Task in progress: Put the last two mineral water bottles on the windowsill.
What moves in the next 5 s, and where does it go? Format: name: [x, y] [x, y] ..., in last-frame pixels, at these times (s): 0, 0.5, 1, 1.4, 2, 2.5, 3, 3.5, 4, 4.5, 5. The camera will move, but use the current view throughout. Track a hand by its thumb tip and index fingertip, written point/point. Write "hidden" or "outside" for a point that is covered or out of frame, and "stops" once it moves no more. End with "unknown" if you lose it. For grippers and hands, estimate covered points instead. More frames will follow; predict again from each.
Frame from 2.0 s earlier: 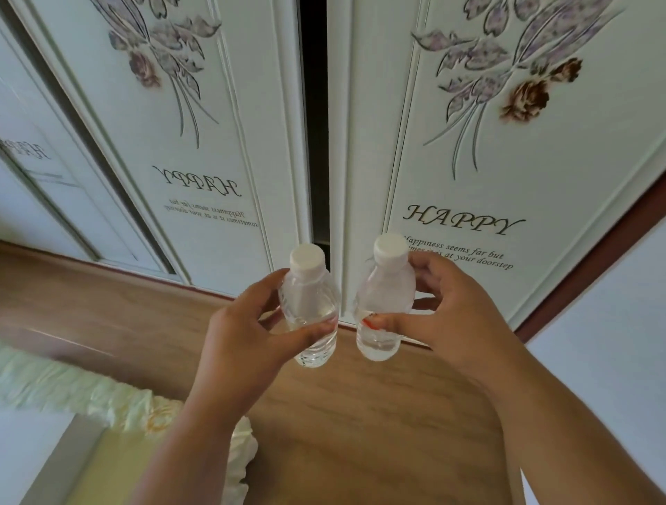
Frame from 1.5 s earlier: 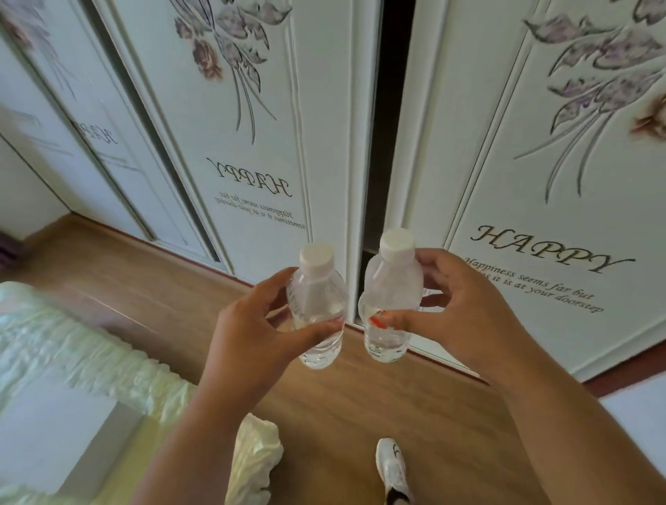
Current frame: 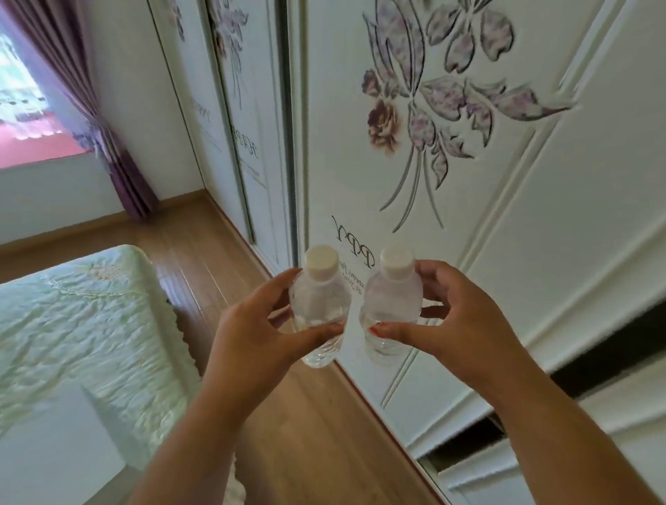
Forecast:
small clear water bottle with white cap: [321, 307] [216, 259] [209, 195] [200, 178] [140, 140] [119, 133] [121, 98] [122, 93] [98, 75] [79, 74] [60, 57]
clear water bottle with loose red label: [392, 306] [278, 241] [259, 179] [238, 163] [180, 133] [156, 127] [148, 91] [148, 87] [124, 70] [104, 69] [83, 53]
left hand: [341, 338]/[314, 271] [239, 272]/[203, 233] [230, 202]/[192, 177] [218, 184]/[185, 162] [156, 150]/[132, 124] [134, 142]/[110, 119] [135, 106]/[112, 86] [135, 102]/[115, 82] [107, 81]/[92, 66] [89, 79]/[73, 67] [74, 62]/[51, 48]
right hand: [377, 335]/[400, 269] [271, 261]/[279, 215] [256, 193]/[253, 158] [236, 176]/[233, 144] [174, 142]/[182, 119] [151, 134]/[157, 113] [146, 98]/[146, 80] [147, 94]/[147, 77] [122, 78]/[126, 61] [103, 76]/[104, 62] [84, 60]/[79, 46]

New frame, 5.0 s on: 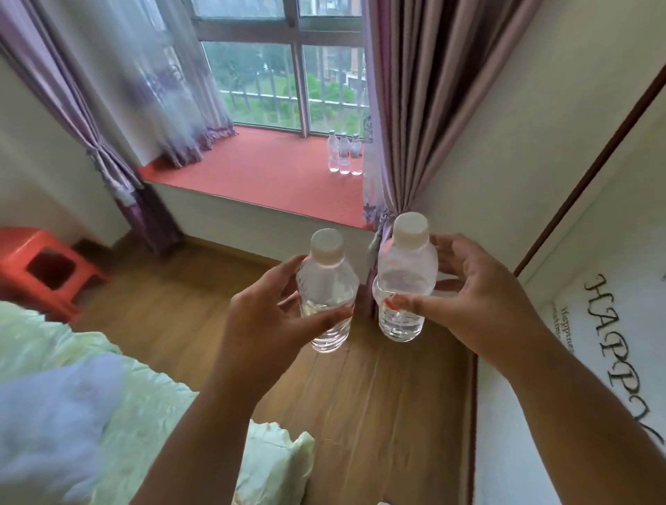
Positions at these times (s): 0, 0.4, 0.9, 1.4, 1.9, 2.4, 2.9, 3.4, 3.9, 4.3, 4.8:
small clear water bottle with white cap: [328, 292] [301, 250] [250, 179] [196, 174] [182, 133] [184, 107] [188, 84] [223, 83] [259, 82] [276, 94] [280, 102]
clear water bottle with loose red label: [406, 278] [366, 237] [299, 168] [231, 154] [211, 120] [211, 97] [215, 78] [246, 81] [283, 80] [299, 92] [299, 101]
left hand: [351, 320]/[323, 255] [322, 267]/[295, 221] [266, 192]/[247, 162] [213, 182]/[190, 160] [197, 137]/[172, 121] [197, 112]/[180, 97] [196, 91]/[189, 76] [228, 89]/[228, 77] [264, 89]/[262, 75] [279, 100]/[279, 88] [281, 109]/[281, 95]
right hand: [391, 310]/[414, 241] [358, 261]/[368, 207] [290, 184]/[302, 150] [228, 168]/[231, 138] [212, 133]/[209, 107] [211, 107]/[211, 86] [205, 83]/[222, 69] [237, 86]/[254, 72] [276, 85]/[290, 71] [291, 96]/[305, 85] [292, 107]/[304, 96]

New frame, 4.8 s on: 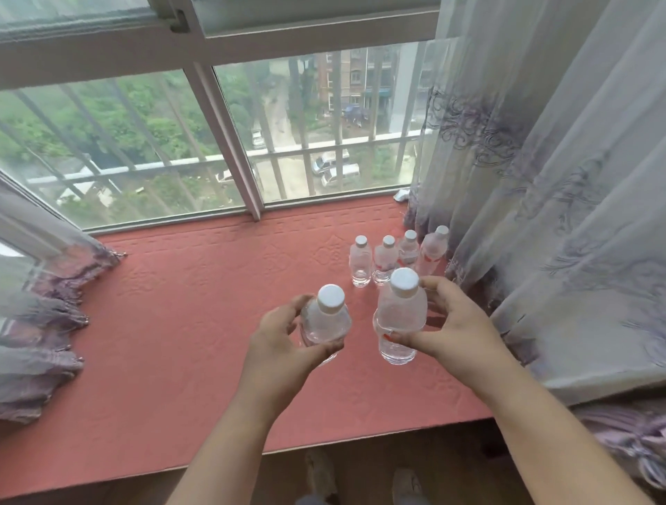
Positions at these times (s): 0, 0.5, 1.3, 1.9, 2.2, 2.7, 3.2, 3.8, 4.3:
small clear water bottle with white cap: [327, 324] [295, 300] [307, 280] [306, 275] [307, 277] [310, 279] [313, 281] [305, 273] [309, 264]
clear water bottle with loose red label: [401, 317] [361, 291] [331, 274] [331, 275] [331, 275] [334, 274] [336, 262] stops
left hand: [343, 347]/[317, 296] [310, 311]/[294, 278] [314, 289]/[303, 267] [316, 280]/[307, 256] [335, 268]/[333, 253] [337, 263]/[337, 251] [338, 264]/[330, 234] [307, 273]/[304, 261] [311, 262]/[307, 249]
right hand: [391, 343]/[404, 292] [352, 307]/[365, 265] [329, 284]/[330, 261] [330, 287]/[341, 260] [336, 286]/[350, 258] [339, 287]/[355, 263] [339, 282]/[353, 262] [308, 296]/[314, 278] [306, 284]/[316, 264]

